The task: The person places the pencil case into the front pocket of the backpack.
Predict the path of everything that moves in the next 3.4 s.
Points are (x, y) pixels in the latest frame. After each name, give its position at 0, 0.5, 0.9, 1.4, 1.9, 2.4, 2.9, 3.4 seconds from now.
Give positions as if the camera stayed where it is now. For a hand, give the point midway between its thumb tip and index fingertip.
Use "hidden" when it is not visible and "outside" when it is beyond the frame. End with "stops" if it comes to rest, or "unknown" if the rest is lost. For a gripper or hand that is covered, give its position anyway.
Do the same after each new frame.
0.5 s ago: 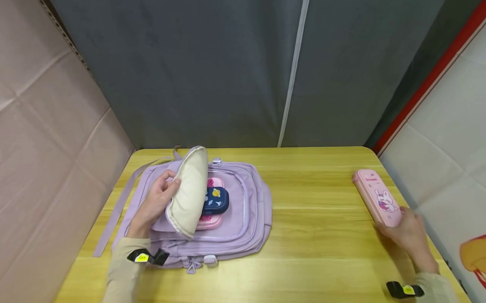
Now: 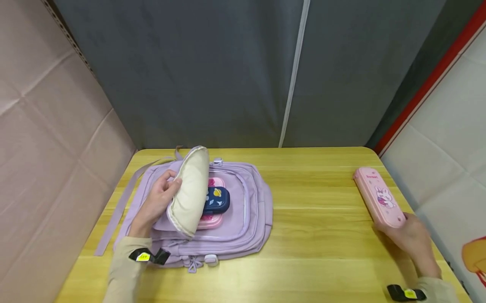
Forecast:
pink pencil case with bunny picture: (380, 197) (381, 193) (373, 188) (347, 180) (322, 176) (297, 173) (273, 175) (252, 179)
right hand: (393, 220) (398, 213) (392, 208) (368, 200) (345, 194) (320, 188) (297, 184) (277, 186)

